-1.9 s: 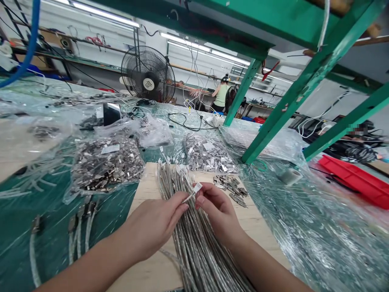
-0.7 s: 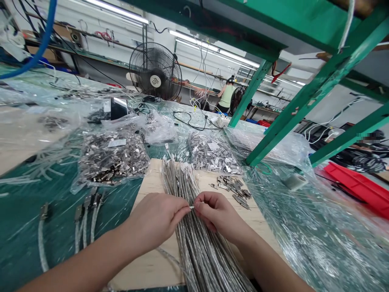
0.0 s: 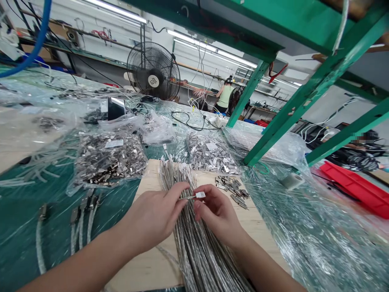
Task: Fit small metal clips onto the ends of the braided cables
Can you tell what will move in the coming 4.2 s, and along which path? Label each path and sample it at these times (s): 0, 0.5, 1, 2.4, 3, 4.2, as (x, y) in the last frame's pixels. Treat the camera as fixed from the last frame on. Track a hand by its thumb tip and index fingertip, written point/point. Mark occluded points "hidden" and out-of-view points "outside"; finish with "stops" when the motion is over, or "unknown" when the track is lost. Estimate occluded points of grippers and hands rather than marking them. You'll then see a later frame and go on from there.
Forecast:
braided silver cable: (165, 252) (161, 247) (159, 245) (159, 258) (146, 263) (141, 265)
small flat metal clip: hidden hidden (224, 190) (200, 195) (193, 196) (192, 202)
left hand: (184, 200)/(190, 187) (180, 194)/(187, 185) (179, 190)/(184, 176) (196, 200)/(187, 219) (194, 197)/(188, 195) (192, 201)/(187, 218)
right hand: (197, 201)/(196, 195) (219, 178)/(215, 179) (229, 195)/(227, 197) (205, 192)/(201, 191) (198, 194)/(191, 192) (197, 196)/(189, 197)

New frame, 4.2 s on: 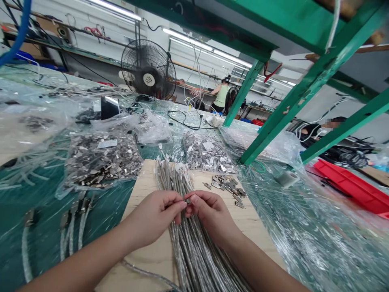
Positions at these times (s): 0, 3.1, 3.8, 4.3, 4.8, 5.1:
braided silver cable: (134, 268) hidden hidden hidden (143, 272) (145, 265)

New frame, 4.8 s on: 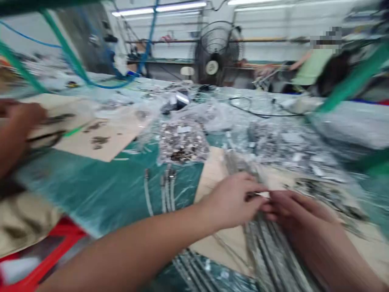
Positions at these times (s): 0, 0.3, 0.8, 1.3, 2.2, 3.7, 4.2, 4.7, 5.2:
braided silver cable: (224, 243) (238, 237) (245, 240) (246, 240) (248, 241) (234, 236) (236, 234) (239, 236) (238, 239)
small flat metal clip: hidden (273, 196) (276, 198) (278, 199) (281, 198) (278, 197) (280, 203) (275, 202) (278, 208)
metal shell clip: (261, 195) (274, 194) (280, 197) (284, 199) (284, 199) (280, 198) (278, 202) (277, 201) hidden
left hand: (274, 198)/(280, 194) (268, 199)/(276, 202) (268, 200)/(272, 209) (269, 202)/(277, 204) (280, 207)/(280, 205) (273, 197)/(260, 214) (276, 204)/(262, 218) (274, 201)/(261, 217) (278, 206)/(260, 223)
right hand: (275, 194)/(269, 192) (278, 191)/(272, 197) (281, 191)/(280, 204) (283, 189)/(281, 203) (289, 191)/(288, 204) (290, 191)/(284, 204) (278, 204)/(277, 214) (287, 201)/(281, 216) (281, 202)/(282, 221)

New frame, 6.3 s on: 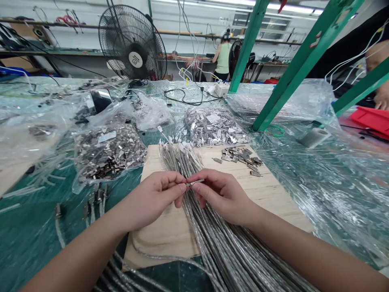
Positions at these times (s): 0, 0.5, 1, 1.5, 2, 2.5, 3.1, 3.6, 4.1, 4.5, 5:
braided silver cable: (139, 252) (133, 259) (147, 251) (146, 250) (108, 239) (69, 228) stops
braided silver cable: hidden hidden hidden hidden hidden hidden (172, 213) (153, 237) (142, 259) (138, 261) (128, 260)
metal shell clip: (187, 186) (187, 188) (189, 185) (155, 190) (112, 196) (55, 204) stops
right hand: (194, 184)/(188, 183) (193, 183)/(187, 187) (195, 177)/(192, 183) (193, 180)/(195, 188) (197, 173)/(195, 171) (195, 185)/(191, 187) (192, 195)/(191, 192) (216, 154)/(213, 155) (208, 165)/(202, 164) (201, 175)/(196, 168) (200, 188)/(195, 187)

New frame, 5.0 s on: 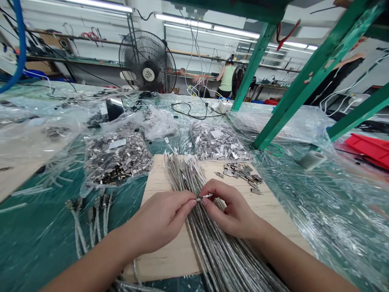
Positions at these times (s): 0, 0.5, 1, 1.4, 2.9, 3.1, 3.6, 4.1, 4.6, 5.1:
braided silver cable: (135, 268) (139, 269) (138, 275) (138, 279) (179, 174) (178, 175) (185, 182) (128, 276) (124, 271) (130, 273)
small flat metal clip: (219, 174) (219, 174) (219, 174) (219, 174) (219, 174) (221, 173) (213, 172) (201, 188) (198, 193) (196, 191)
left hand: (195, 200)/(194, 212) (192, 200)/(198, 200) (195, 199)/(201, 198) (201, 200)/(203, 212) (186, 180)/(180, 195) (185, 180)/(186, 186) (191, 191)/(191, 191) (198, 192)/(200, 209) (198, 193)/(198, 214) (199, 199)/(195, 191)
right hand: (206, 201)/(201, 199) (203, 192)/(203, 195) (201, 193)/(203, 196) (202, 196)/(207, 197) (235, 164)/(232, 167) (228, 172)/(224, 173) (217, 178)/(217, 179) (205, 187)/(202, 187) (201, 189)/(197, 190) (202, 185)/(198, 190)

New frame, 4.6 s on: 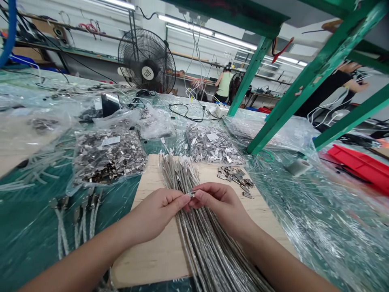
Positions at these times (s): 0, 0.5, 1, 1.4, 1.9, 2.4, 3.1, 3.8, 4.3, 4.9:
braided silver cable: (111, 276) (117, 278) (121, 281) (117, 273) (121, 284) (115, 286) (123, 240) (124, 279) (128, 277) (133, 281)
small flat metal clip: (193, 195) (191, 193) (192, 194) (191, 198) (194, 197) (192, 200) (194, 199) (196, 196) (199, 200) (202, 199)
metal shell clip: hidden hidden hidden hidden hidden hidden (111, 167) (189, 197) (190, 200) (192, 199)
left hand: (192, 196)/(191, 216) (192, 201)/(189, 193) (186, 198)/(186, 204) (192, 199)/(192, 218) (188, 201)/(190, 207) (192, 204)/(187, 221) (116, 168)/(114, 172) (190, 197)/(193, 196) (190, 204)/(194, 202) (191, 203)/(194, 203)
right hand: (195, 192)/(191, 192) (197, 187)/(192, 192) (196, 187)/(193, 194) (195, 191)/(195, 203) (193, 199)/(193, 199) (190, 203)/(191, 207) (191, 198)/(190, 199) (194, 196)/(192, 206) (196, 191)/(196, 206) (197, 190)/(196, 209)

